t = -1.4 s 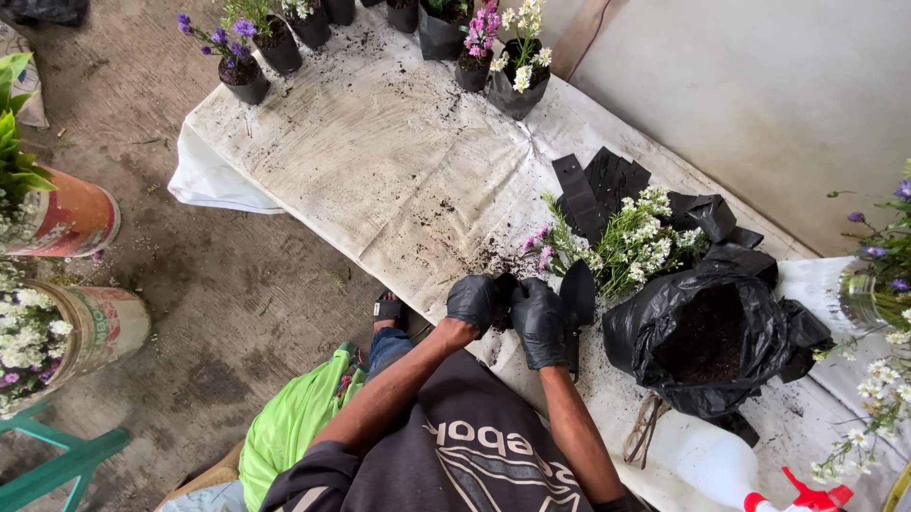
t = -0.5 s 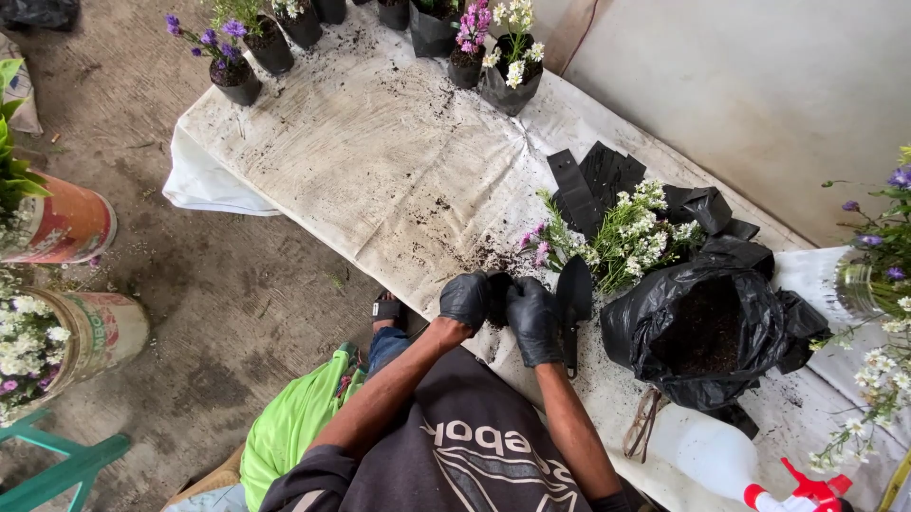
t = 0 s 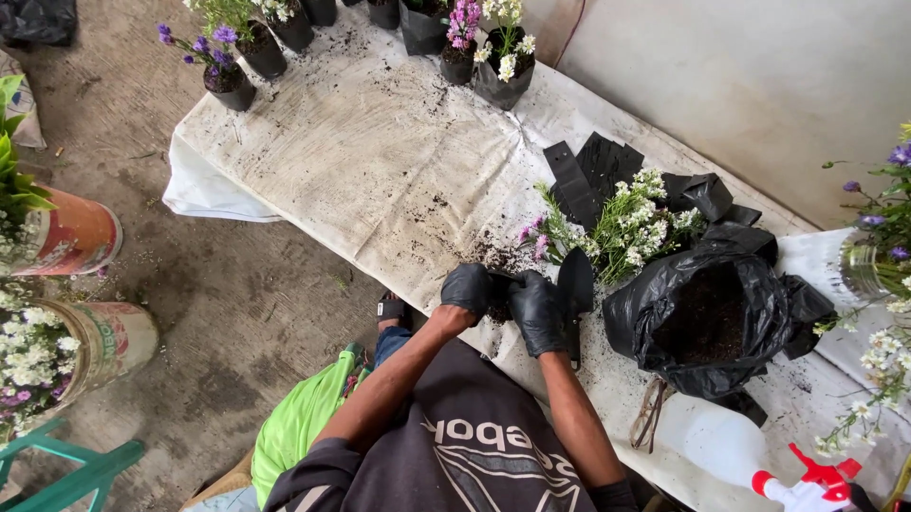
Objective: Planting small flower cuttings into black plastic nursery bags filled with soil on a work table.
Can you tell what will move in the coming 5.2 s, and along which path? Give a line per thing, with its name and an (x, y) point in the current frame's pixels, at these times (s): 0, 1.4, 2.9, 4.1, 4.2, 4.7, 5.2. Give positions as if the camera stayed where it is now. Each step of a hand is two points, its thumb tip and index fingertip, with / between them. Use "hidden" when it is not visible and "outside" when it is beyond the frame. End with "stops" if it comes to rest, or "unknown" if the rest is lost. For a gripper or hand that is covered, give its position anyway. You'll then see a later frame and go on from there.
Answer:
black garden trowel: (574, 302) (574, 302) (574, 302) (574, 302) (574, 302) (576, 306) (610, 322)
left hand: (494, 284)/(486, 290) (494, 290)/(487, 292) (500, 283)/(490, 287) (496, 283)/(482, 284) (496, 282)/(483, 276) (483, 277)/(477, 279) (484, 267)/(484, 279)
right hand: (512, 285)/(510, 286) (510, 286)/(513, 285) (511, 276)/(515, 273) (539, 300)/(549, 292) (560, 320)/(571, 314) (569, 346)/(582, 341) (616, 356)/(639, 343)

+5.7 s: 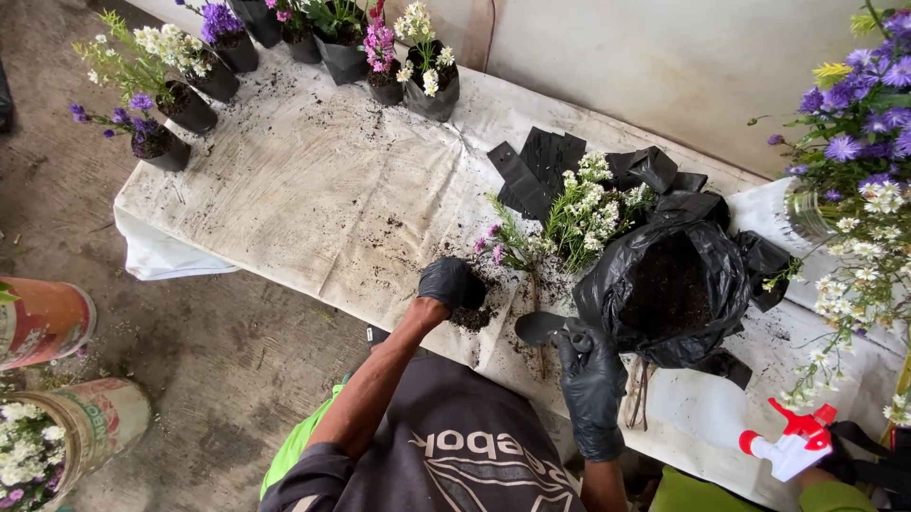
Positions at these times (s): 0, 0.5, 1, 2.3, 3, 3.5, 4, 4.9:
black garden trowel: (557, 333) (559, 337) (699, 330) (696, 337) (552, 327) (513, 310) (500, 298) (682, 352)
left hand: (471, 273)/(461, 285) (477, 276)/(471, 283) (466, 276)/(454, 262) (450, 295)/(444, 278) (460, 301)/(445, 266) (464, 298)/(455, 270) (464, 300)/(455, 270) (462, 286)/(462, 258)
right hand: (555, 339)/(572, 324) (559, 341)/(569, 332) (699, 328)/(715, 336) (709, 352)/(723, 354) (560, 330)/(561, 325) (528, 315)/(536, 316) (509, 317)/(515, 313) (695, 352)/(699, 361)

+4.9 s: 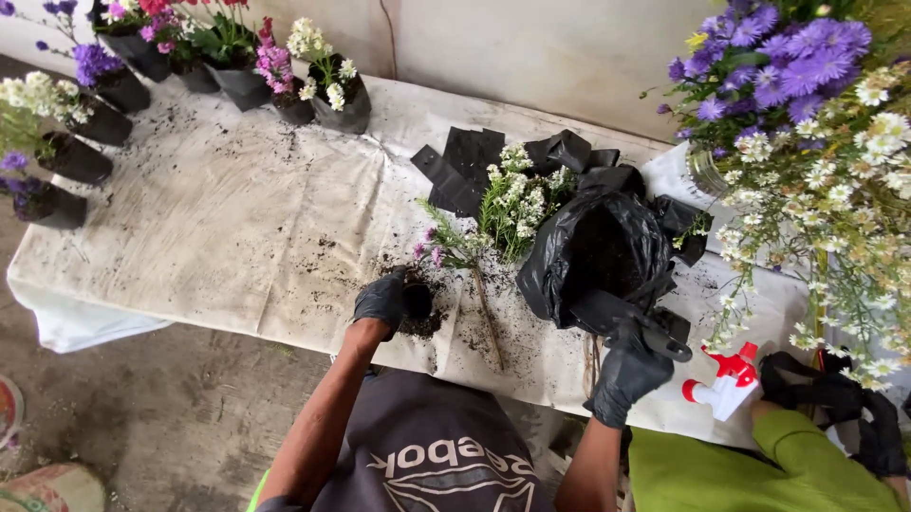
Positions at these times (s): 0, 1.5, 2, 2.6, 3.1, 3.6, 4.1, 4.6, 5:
black garden trowel: (622, 320) (515, 318) (467, 313) (437, 308) (437, 305) (435, 303) (429, 302) (491, 309) (624, 314)
left hand: (410, 296)/(405, 268) (420, 282)/(411, 294) (412, 296)/(409, 285) (415, 295)/(413, 285) (415, 292)/(416, 288) (409, 299)/(409, 294) (415, 293)/(414, 293) (417, 298)/(411, 285) (412, 288)/(432, 263)
right hand: (633, 318)/(638, 325) (533, 330)/(531, 325) (473, 315)/(479, 314) (434, 308)/(440, 305) (432, 314)/(434, 311) (433, 308)/(436, 301) (428, 304)/(428, 300) (492, 314)/(493, 317) (629, 327)/(640, 325)

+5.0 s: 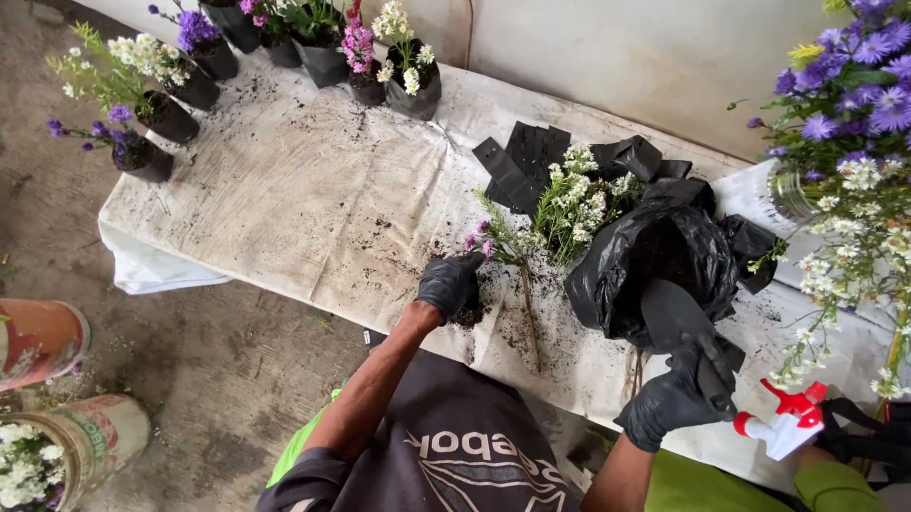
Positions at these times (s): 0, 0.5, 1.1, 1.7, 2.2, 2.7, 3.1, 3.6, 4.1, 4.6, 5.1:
black garden trowel: (688, 334) (697, 300) (682, 321) (684, 303) (664, 325) (534, 321) (514, 312) (495, 305) stops
left hand: (463, 278)/(487, 255) (485, 289)/(489, 278) (487, 278)/(488, 272) (480, 281)/(487, 274) (475, 284)/(471, 245) (466, 288)/(464, 285) (466, 286)/(463, 289) (464, 287)/(457, 267) (462, 290)/(461, 276) (466, 294)/(457, 266) (467, 297)/(463, 279)
right hand: (692, 348)/(705, 348) (690, 299)/(704, 308) (675, 310)/(692, 318) (692, 304)/(700, 306) (677, 347)/(687, 333) (550, 325)/(551, 316) (515, 310)/(519, 304) (492, 304)/(502, 302) (495, 301)/(496, 299) (496, 299)/(497, 294) (500, 305)/(502, 298)

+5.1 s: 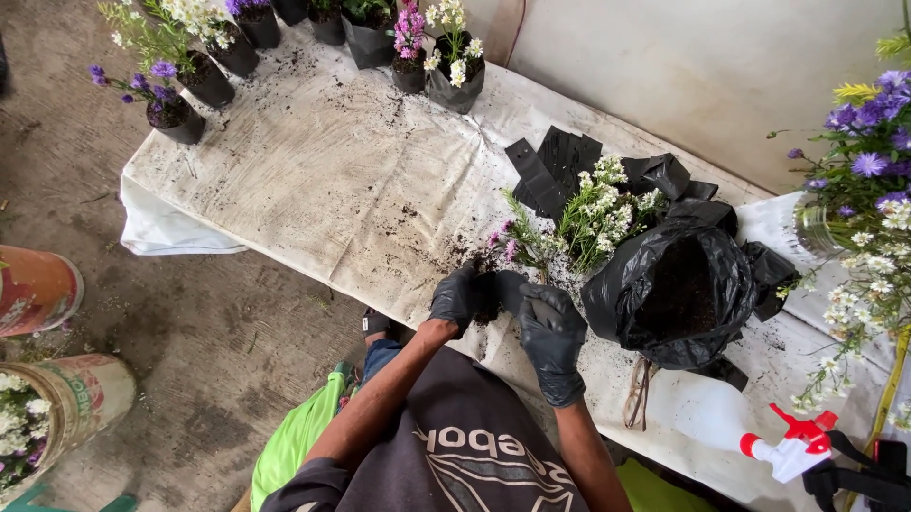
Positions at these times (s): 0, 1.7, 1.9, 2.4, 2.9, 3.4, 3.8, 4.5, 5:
black garden trowel: (518, 296) (515, 300) (512, 299) (524, 307) (701, 341) (706, 335) (711, 336) (599, 328) (540, 309)
right hand: (527, 302)/(528, 296) (508, 300)/(516, 292) (508, 297)/(514, 293) (525, 311)/(529, 310) (669, 324)/(675, 335) (698, 332)/(712, 336) (715, 338)/(719, 349) (616, 342)/(621, 336) (542, 313)/(548, 309)

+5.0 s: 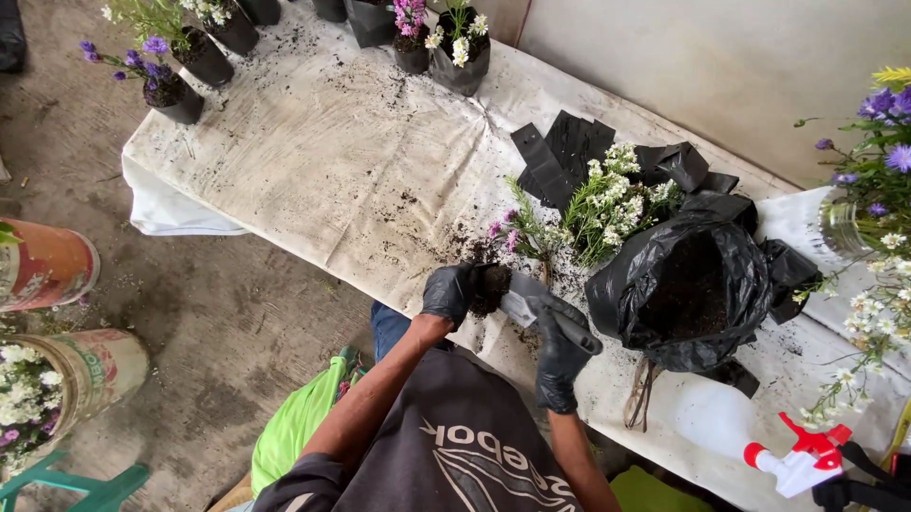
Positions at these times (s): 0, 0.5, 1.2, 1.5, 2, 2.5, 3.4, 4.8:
black garden trowel: (535, 303) (530, 306) (520, 307) (521, 298) (513, 307) (520, 301) (580, 297) (571, 292)
left hand: (476, 273)/(477, 266) (482, 276)/(479, 257) (480, 269)/(480, 256) (481, 278)/(477, 250) (481, 277)/(480, 259) (480, 274)/(481, 262) (495, 282)/(494, 269) (485, 281)/(477, 286)
right hand: (536, 308)/(543, 304) (525, 311)/(531, 308) (518, 306)/(518, 302) (519, 298)/(518, 294) (510, 305)/(511, 301) (521, 299)/(519, 295) (589, 311)/(596, 305) (503, 281)/(506, 284)

